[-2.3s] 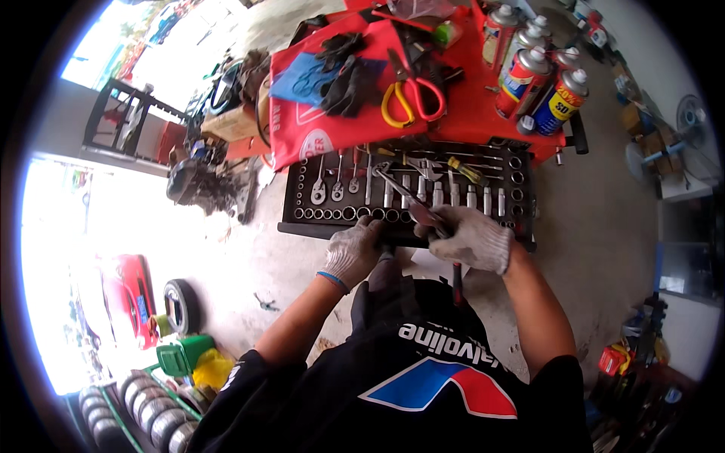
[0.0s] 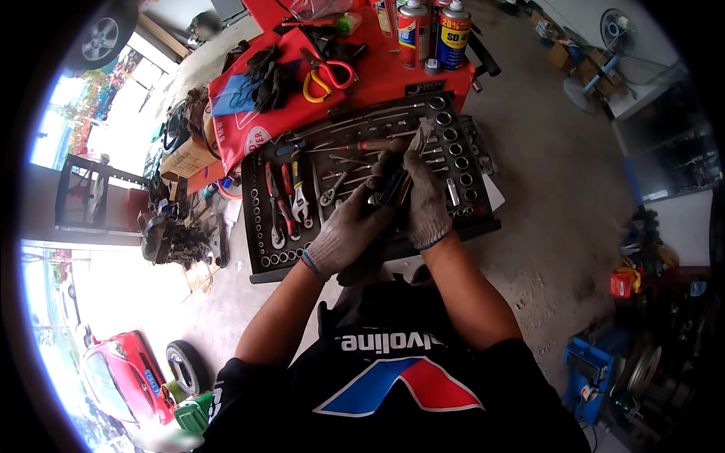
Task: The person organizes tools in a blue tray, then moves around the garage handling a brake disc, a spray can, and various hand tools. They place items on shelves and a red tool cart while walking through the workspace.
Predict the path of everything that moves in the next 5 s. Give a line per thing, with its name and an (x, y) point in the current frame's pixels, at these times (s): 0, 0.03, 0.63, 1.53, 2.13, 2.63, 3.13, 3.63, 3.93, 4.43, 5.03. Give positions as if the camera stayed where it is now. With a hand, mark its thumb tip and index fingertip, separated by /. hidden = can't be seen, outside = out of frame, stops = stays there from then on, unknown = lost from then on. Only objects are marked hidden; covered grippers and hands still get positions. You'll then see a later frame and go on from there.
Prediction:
red and yellow scissors: (325, 76) (325, 76) (325, 76) (325, 76) (325, 76) (325, 76) (314, 80) (349, 72) (465, 208) (605, 309) (660, 310)
bunch of scraper and pry tools: (397, 181) (398, 186) (372, 177) (308, 152) (257, 189) (260, 192) (250, 196) (263, 172) (339, 170) (533, 236) (567, 195)
yellow utility knife: (416, 153) (425, 155) (414, 190) (320, 170) (276, 207) (280, 214) (267, 212) (281, 196) hidden hidden hidden
left hand: (391, 217)/(383, 193) (396, 221)/(389, 198) (384, 221)/(379, 204) (343, 187)/(345, 173) (289, 215)/(292, 206) (289, 222)/(295, 209) (275, 218)/(280, 206) (288, 209)/(297, 199) (344, 224)/(350, 221) (517, 251)/(511, 247) (567, 208)/(560, 204)
right hand: (413, 151)/(397, 149) (416, 152)/(400, 151) (410, 170)/(394, 163) (332, 157)/(338, 135) (437, 76)/(450, 64) (389, 58)/(392, 54) (341, 67)/(347, 53) (363, 92)/(380, 65) (447, 212)/(465, 182) (578, 303)/(588, 288) (647, 309)/(646, 312)

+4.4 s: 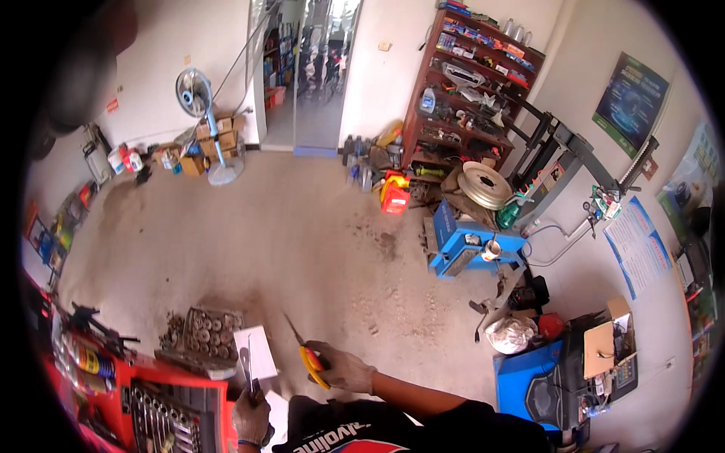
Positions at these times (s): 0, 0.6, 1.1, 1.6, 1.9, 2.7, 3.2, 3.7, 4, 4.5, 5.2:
red and yellow scissors: (309, 358) (396, 210) (430, 153) (441, 99) (436, 93) (437, 84) stops
bunch of scraper and pry tools: (249, 376) (259, 279) (310, 198) (327, 173) (362, 121) (405, 91) (379, 113) (355, 206) (371, 298) (446, 382) outside
yellow utility knife: hidden hidden hidden hidden hidden (406, 90) (378, 107) (348, 198) (352, 298) (437, 375) outside
left hand: (256, 399)/(254, 401) (268, 286)/(264, 290) (316, 200)/(309, 208) (334, 174)/(333, 177) (369, 126)/(368, 125) (413, 94)/(408, 95) (393, 112)/(386, 115) (366, 188)/(360, 199) (369, 272)/(368, 285) (438, 366)/(442, 366) outside
right hand: (307, 373)/(305, 344) (391, 215)/(398, 211) (428, 155)/(433, 154) (443, 100)/(446, 99) (439, 95)/(440, 94) (413, 89)/(406, 91) (382, 104)/(376, 113) (353, 188)/(348, 205) (340, 269)/(340, 288) outside outside

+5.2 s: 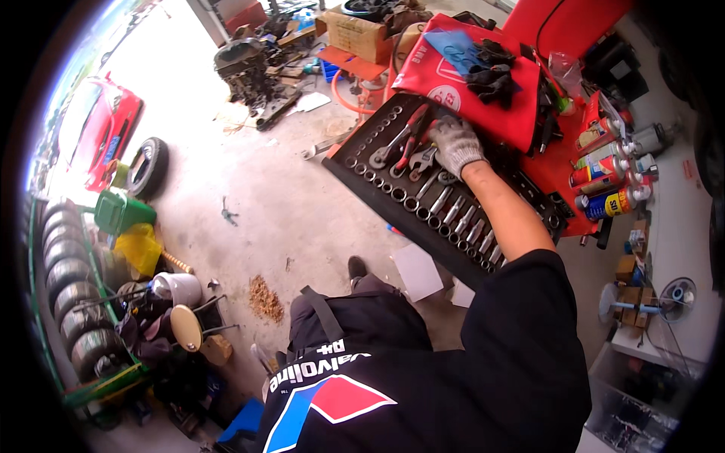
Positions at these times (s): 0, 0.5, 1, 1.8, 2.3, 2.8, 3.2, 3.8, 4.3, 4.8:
bunch of scraper and pry tools: (263, 360) (221, 239) (238, 176) (234, 184) (329, 246) (434, 307) (522, 360) (556, 405) (560, 430) (555, 450)
yellow utility knife: (290, 351) (226, 248) (242, 186) (238, 192) hidden hidden hidden hidden (556, 432) (550, 452)
adjustable wrench with yellow and black handle: (425, 159) (447, 155) (423, 126) (396, 155) (494, 393) outside outside outside outside hidden
long tool with red and black handles: (410, 138) (410, 138) (410, 138) (418, 170) (473, 377) outside outside outside outside hidden
left hand: (283, 380)/(279, 377) (223, 264)/(225, 262) (234, 201)/(234, 200) (231, 209)/(231, 209) (298, 236)/(298, 234) (427, 321)/(425, 314) (511, 363)/(511, 358) (549, 409)/(549, 405) (556, 433)/(555, 431) outside/(549, 452)
right hand: (441, 147)/(434, 136) (435, 182)/(448, 183) (413, 142)/(432, 147) (424, 167)/(428, 168) (453, 372)/(464, 355) outside/(458, 451) outside outside outside outside

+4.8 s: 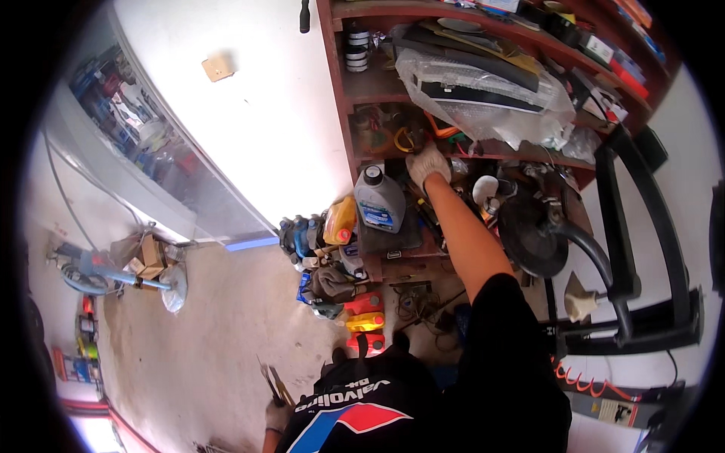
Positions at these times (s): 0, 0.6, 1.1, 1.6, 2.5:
bunch of scraper and pry tools: (272, 387) (294, 417) (292, 410) (302, 421) (300, 417)
yellow utility knife: (283, 391) (302, 416) (302, 410) (309, 421) (309, 417)
left hand: (286, 407)/(281, 407) (311, 427)/(305, 430) (312, 424)/(305, 428) (321, 428)/(316, 433) (319, 427)/(314, 429)
right hand: (406, 154)/(417, 153) (398, 128)/(401, 119) (391, 119)/(394, 115) (413, 156)/(415, 136) (389, 140)/(395, 124)

